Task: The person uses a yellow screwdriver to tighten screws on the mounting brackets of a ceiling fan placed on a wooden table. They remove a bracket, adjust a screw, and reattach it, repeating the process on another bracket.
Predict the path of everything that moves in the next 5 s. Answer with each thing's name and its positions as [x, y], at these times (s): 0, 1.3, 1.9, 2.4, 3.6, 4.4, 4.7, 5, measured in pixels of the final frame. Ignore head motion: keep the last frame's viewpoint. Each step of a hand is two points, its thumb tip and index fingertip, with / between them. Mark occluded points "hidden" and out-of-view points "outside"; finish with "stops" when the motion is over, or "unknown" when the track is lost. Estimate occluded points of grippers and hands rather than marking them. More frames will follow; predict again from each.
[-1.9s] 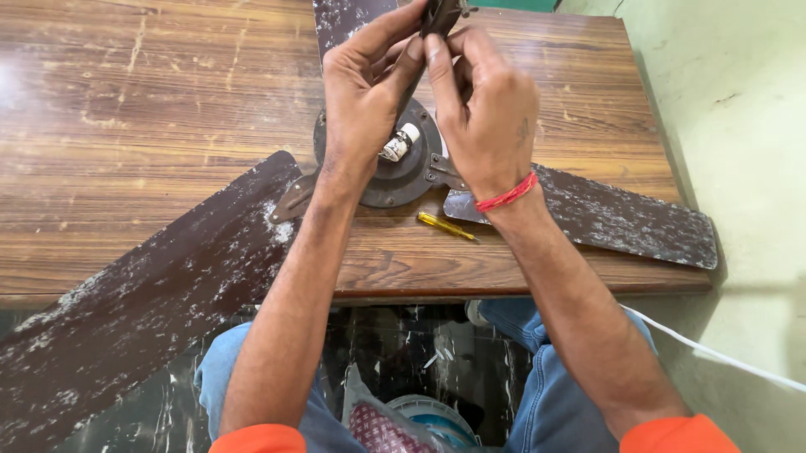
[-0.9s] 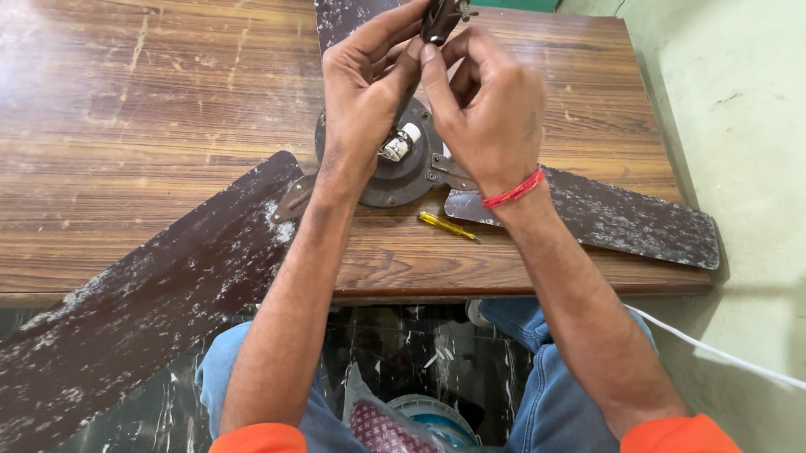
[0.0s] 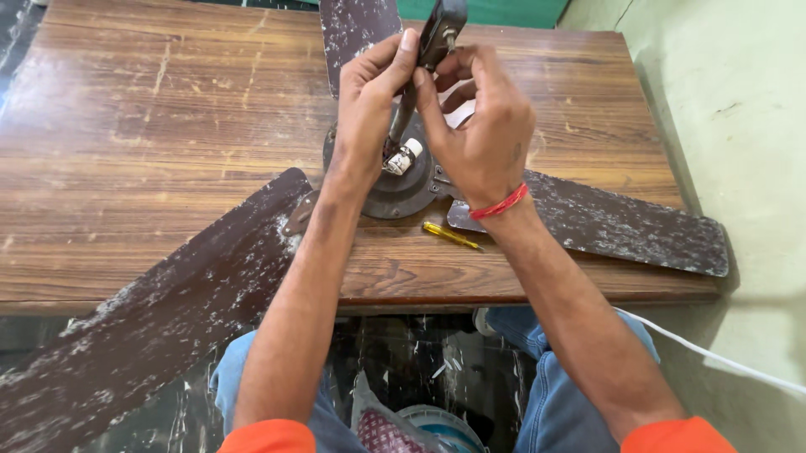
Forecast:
dark metal shackle bracket: [442, 31] [456, 32] [459, 27] [457, 34] [449, 40] stops
left hand: [411, 39]/[434, 37] [424, 40]/[453, 46] [425, 39]/[454, 41] [423, 44]/[447, 47] stops
right hand: [417, 74]/[446, 67] [431, 70]/[456, 76] [442, 63]/[451, 85] [434, 71]/[450, 87] [428, 70]/[442, 89] stops

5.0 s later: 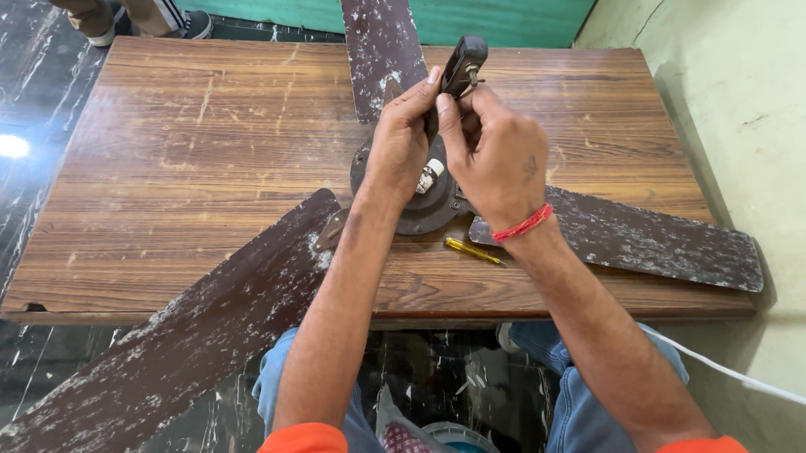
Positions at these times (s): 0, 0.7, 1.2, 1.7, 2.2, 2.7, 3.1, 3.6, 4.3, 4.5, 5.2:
left hand: [427, 76]/[457, 77] [428, 76]/[447, 102] [428, 79]/[456, 75] [426, 78]/[452, 78] stops
right hand: [441, 100]/[456, 119] [447, 98]/[436, 126] [442, 102]/[456, 115] [445, 103]/[453, 124] [447, 100]/[443, 129] [444, 100]/[456, 123] [437, 106]/[457, 125] [445, 101]/[443, 128] [444, 99]/[450, 120] [443, 99]/[447, 123] [438, 104]/[456, 127]

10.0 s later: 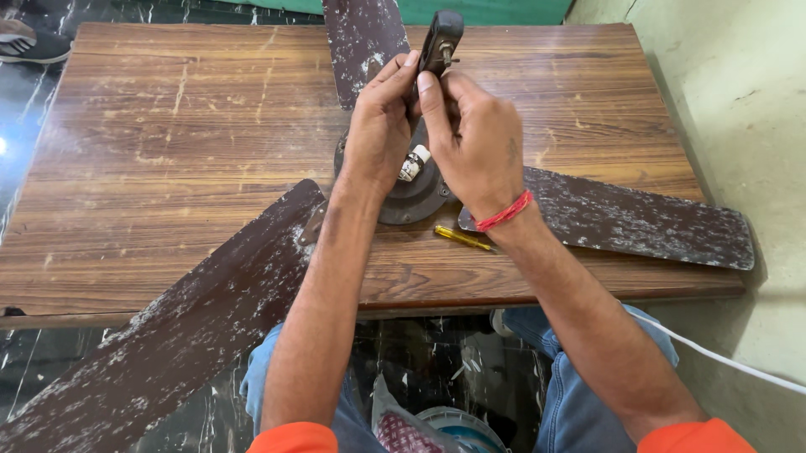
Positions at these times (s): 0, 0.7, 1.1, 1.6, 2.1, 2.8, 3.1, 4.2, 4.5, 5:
left hand: [407, 56]/[428, 68] [406, 63]/[427, 68] [408, 59]/[427, 64] [407, 58]/[427, 64] [406, 57]/[420, 74] [403, 57]/[420, 79] [405, 57]/[423, 72] [407, 59]/[423, 70] [409, 63]/[432, 56] [411, 63]/[428, 37]
right hand: [421, 80]/[425, 112] [420, 82]/[419, 115] [419, 83]/[430, 109] [418, 84]/[426, 112] [423, 79]/[417, 111] [421, 82]/[417, 113] [422, 82]/[417, 113] [447, 84]/[426, 91] [458, 84]/[431, 106] [427, 99]/[451, 82]

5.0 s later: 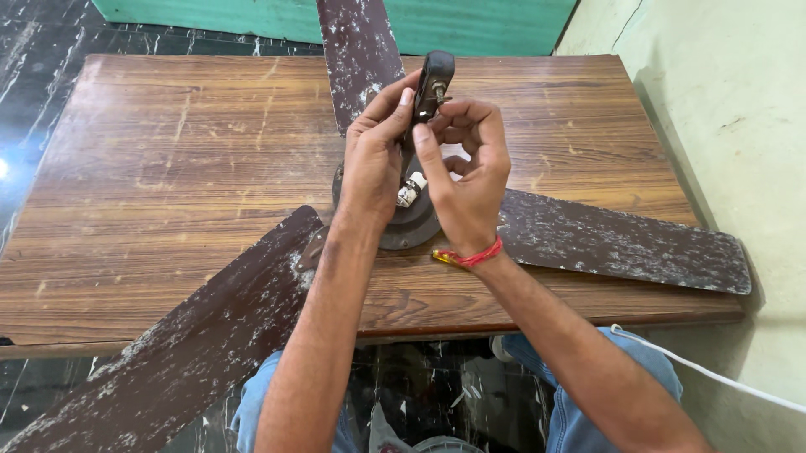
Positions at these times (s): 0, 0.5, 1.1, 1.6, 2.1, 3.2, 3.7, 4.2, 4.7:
dark metal shackle bracket: [433, 84] [437, 85] [434, 88] [432, 85] [435, 70] [550, 270] [434, 296] [415, 295] [420, 289]
small metal bolt: [424, 116] [427, 121] [425, 128] [425, 143] [433, 140] hidden [456, 252] [447, 258] [438, 264]
left hand: [407, 96]/[423, 72] [406, 95]/[423, 83] [401, 97]/[424, 92] [421, 110]/[422, 80] [427, 99]/[424, 62] [518, 267]/[529, 253] [430, 304]/[423, 288] [409, 298]/[399, 278] [404, 293]/[403, 270]
right hand: [422, 131]/[445, 114] [412, 133]/[438, 116] [413, 140]/[435, 129] [416, 152]/[434, 143] [442, 150]/[457, 143] [461, 234]/[460, 217] [453, 245]/[449, 235] [454, 256]/[449, 247] [454, 273]/[446, 263]

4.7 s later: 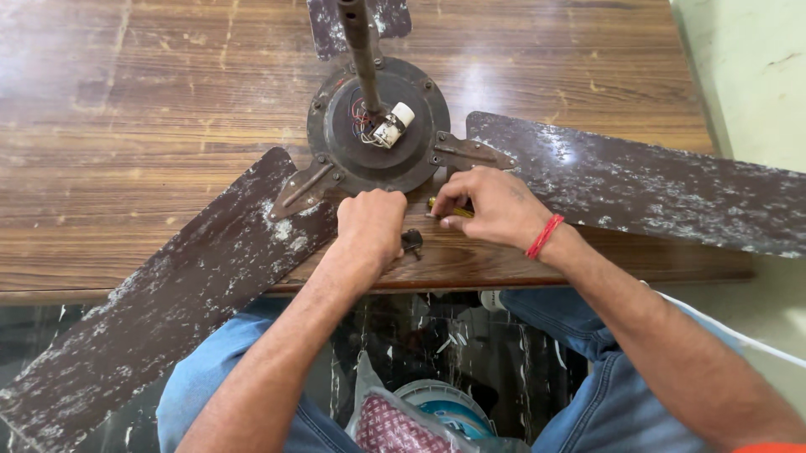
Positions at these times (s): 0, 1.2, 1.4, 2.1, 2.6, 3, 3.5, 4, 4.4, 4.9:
brown three-blade ceiling fan: [378, 126] [378, 126] [378, 126] [378, 126] [378, 126] [377, 133] [368, 135] [358, 133] stops
yellow screwdriver: [456, 210] [456, 210] [456, 210] [456, 210] [443, 210] [438, 216] [442, 151] [447, 110] [430, 112] [429, 122]
left hand: [393, 245]/[393, 220] [407, 235]/[405, 227] [396, 236]/[398, 231] [394, 232]/[400, 227] [381, 191]/[382, 173] [400, 151]/[359, 85] [404, 152]/[368, 77] [407, 164]/[362, 66] [407, 166]/[360, 71] [389, 164]/[365, 66]
right hand: [449, 226]/[441, 214] [437, 235]/[437, 214] [435, 229]/[436, 212] [436, 219]/[435, 207] [444, 219]/[444, 200] [441, 225]/[437, 206] [456, 137]/[460, 115] [454, 99]/[460, 59] [443, 105]/[442, 69] [440, 113]/[438, 79]

